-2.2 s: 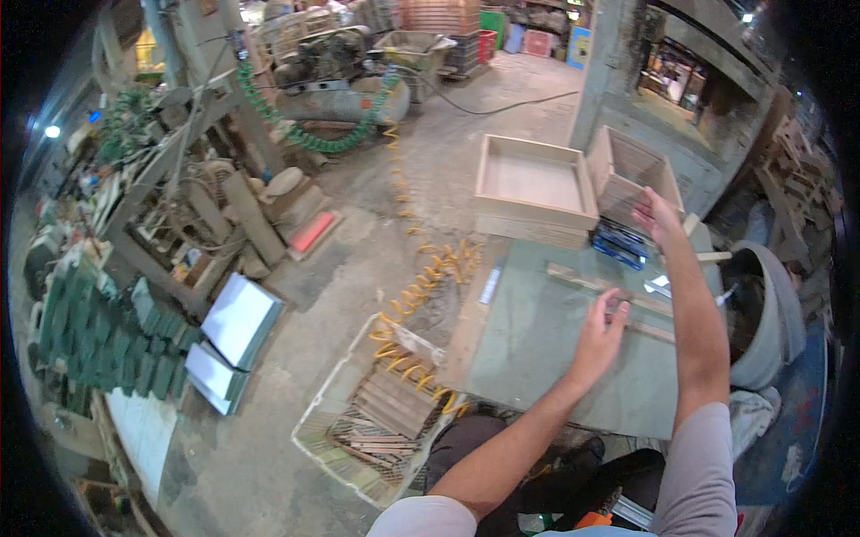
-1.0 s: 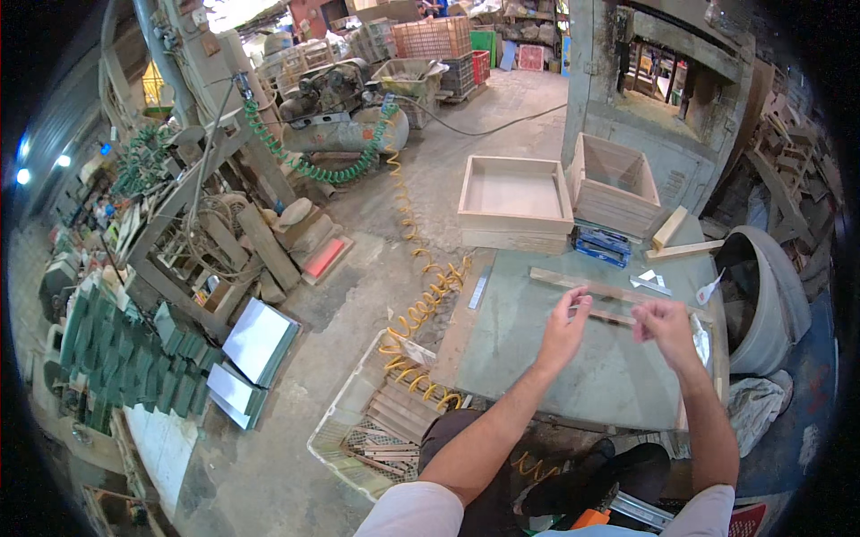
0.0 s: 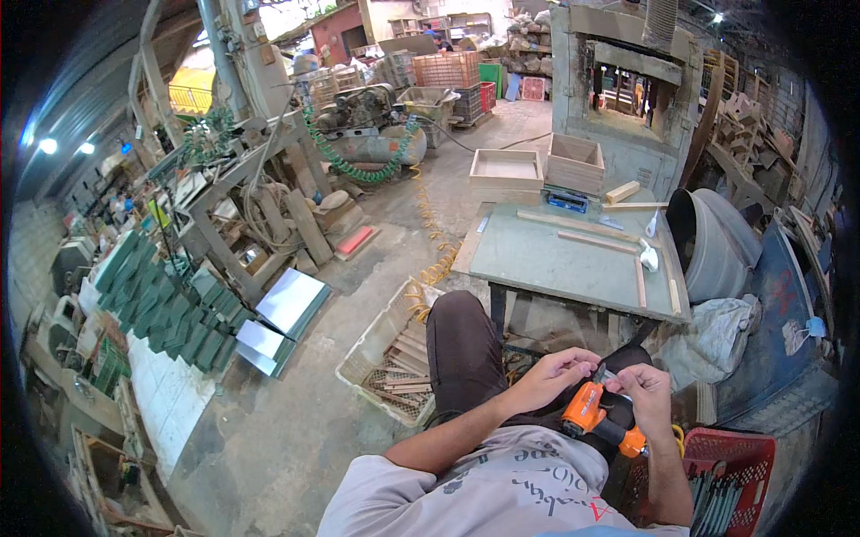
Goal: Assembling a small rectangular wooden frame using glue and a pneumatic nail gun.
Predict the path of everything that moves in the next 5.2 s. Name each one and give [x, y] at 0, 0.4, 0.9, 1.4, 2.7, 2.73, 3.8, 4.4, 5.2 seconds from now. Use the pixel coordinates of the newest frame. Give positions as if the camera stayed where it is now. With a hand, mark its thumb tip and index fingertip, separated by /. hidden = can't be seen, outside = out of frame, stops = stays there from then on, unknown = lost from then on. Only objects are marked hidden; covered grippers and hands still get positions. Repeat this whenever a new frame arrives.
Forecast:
left hand: [587, 369]/[597, 361] [570, 400]/[580, 386] [563, 412]/[562, 412] [562, 405]/[572, 400] [542, 384]/[540, 407] [542, 384]/[539, 408] [567, 400]/[571, 419] [565, 402]/[571, 421] [557, 407]/[556, 404]
right hand: [621, 373]/[614, 378] [582, 403]/[576, 399] [577, 407]/[570, 415] [571, 411]/[568, 407] [526, 448]/[523, 443] [525, 448]/[523, 444] [569, 412]/[576, 414] [571, 412]/[576, 408] [569, 400]/[562, 400]

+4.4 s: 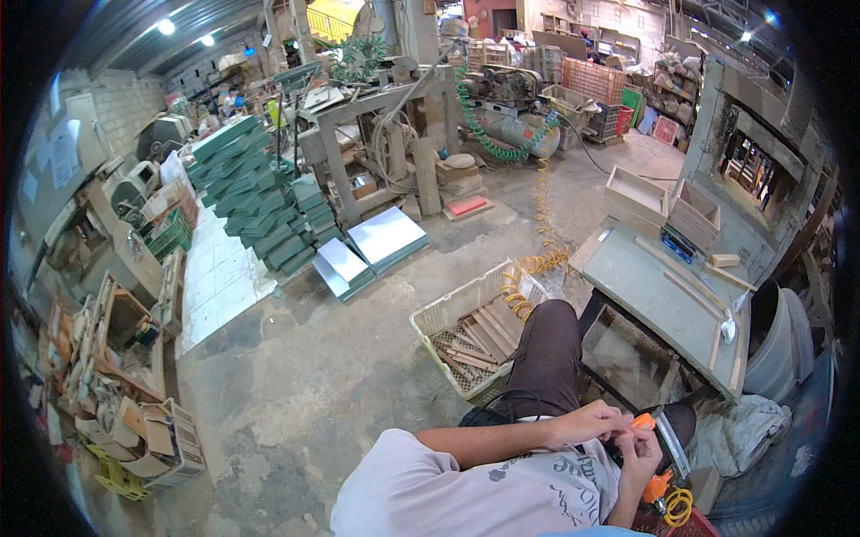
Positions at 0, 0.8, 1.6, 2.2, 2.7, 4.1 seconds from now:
left hand: [629, 419]/[624, 442] [618, 423]/[617, 421] [600, 396]/[593, 398] [528, 325]/[527, 337] [476, 369]/[474, 363] [617, 316]/[614, 312]
right hand: [624, 434]/[628, 433] [626, 423]/[618, 422] [578, 433]/[604, 394] [558, 438]/[565, 395] [560, 474]/[563, 427] [614, 330]/[620, 325]

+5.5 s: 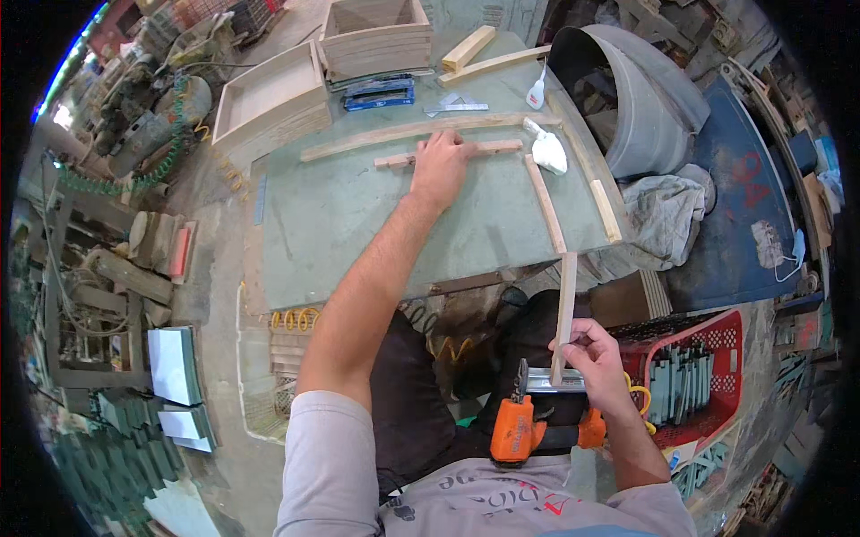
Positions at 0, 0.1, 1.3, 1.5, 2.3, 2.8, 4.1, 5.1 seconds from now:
short flat wooden strip: [564, 317] [562, 317] [523, 227] [464, 189] [461, 175] [448, 196] [435, 422] [469, 374]
long wooden strip with a dark knot: hidden hidden hidden hidden hidden [302, 381] [404, 411] [451, 383]
wooden strip with two dark spots: hidden hidden hidden hidden [342, 389] [314, 382] [423, 432] [387, 435]
left hand: [467, 156]/[473, 150] [468, 156]/[474, 149] [236, 280]/[236, 274] [252, 382]/[254, 380] [334, 381]/[332, 402] [300, 378]/[308, 376] [393, 411]/[417, 397] [373, 438]/[387, 405]
right hand: [563, 349]/[561, 331] [562, 348]/[559, 331] [545, 262]/[538, 241] [487, 225]/[484, 206] [484, 206]/[485, 190] [466, 217]/[465, 202] [432, 456]/[443, 445] [469, 402]/[461, 391]

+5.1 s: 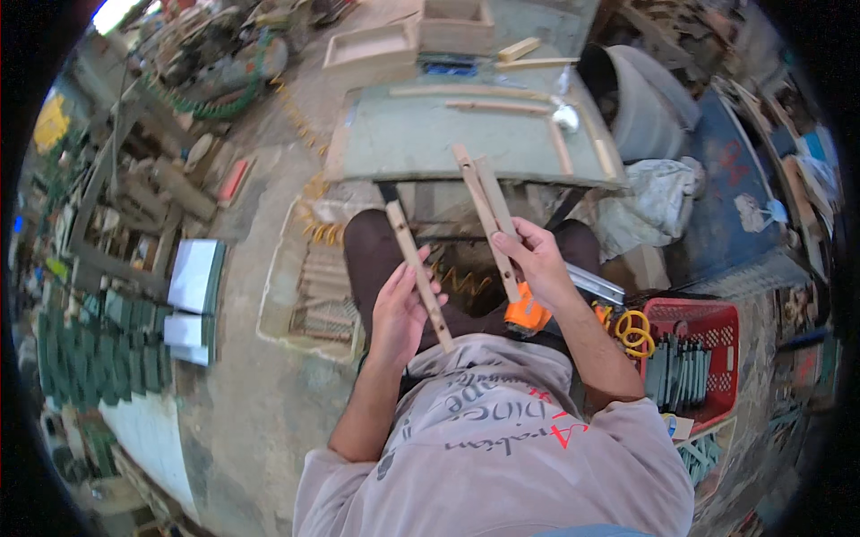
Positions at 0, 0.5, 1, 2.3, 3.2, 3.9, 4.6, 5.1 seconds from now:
short flat wooden strip: [499, 212] [506, 218] [514, 215] [514, 243] [491, 259] [495, 244] [543, 174] [557, 147]
long wooden strip with a dark knot: [484, 219] [494, 229] [503, 225] [491, 243] [441, 273] [425, 184] [424, 212] [430, 238]
wooden strip with two dark spots: [419, 275] [321, 320] [336, 320] hidden hidden hidden hidden hidden
long plain wooden strip: hidden hidden hidden [417, 236] [452, 274] [440, 189] [432, 214] [437, 237]
left hand: [409, 268]/[426, 252] [320, 314]/[321, 312] [345, 316]/[329, 316] [423, 258]/[441, 245] [453, 287]/[460, 276] [481, 235]/[468, 208] [448, 222]/[453, 216] [451, 245]/[454, 241]
right hand: [496, 235]/[490, 234] [509, 246]/[504, 241] [515, 239]/[515, 242] [499, 278]/[503, 267] [498, 277]/[483, 267] [507, 274]/[498, 255] [539, 172]/[541, 154] [554, 146]/[557, 138]

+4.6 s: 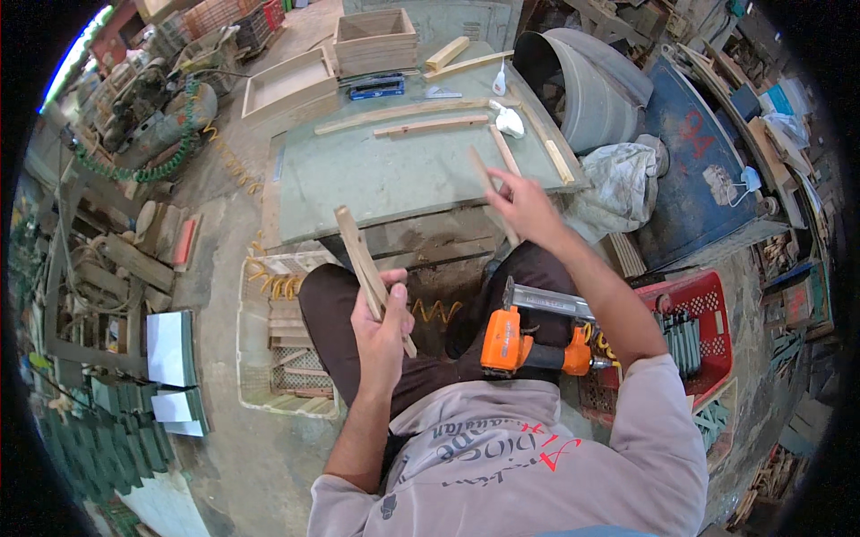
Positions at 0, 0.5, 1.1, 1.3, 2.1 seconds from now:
short flat wooden strip: [493, 196] [504, 156] stops
long wooden strip with a dark knot: [368, 279] [383, 295] [390, 291] [393, 288] [393, 281]
long plain wooden strip: [378, 279] [390, 293] [398, 289] [400, 287] [401, 279]
left hand: [397, 285]/[401, 275] [407, 300]/[409, 293] [414, 294]/[415, 289] [416, 293]/[418, 288] [394, 281]/[411, 274]
right hand: [488, 196]/[487, 173] [500, 156]/[502, 146] [501, 155]/[500, 141] [501, 155]/[501, 145] [491, 150]/[505, 138]

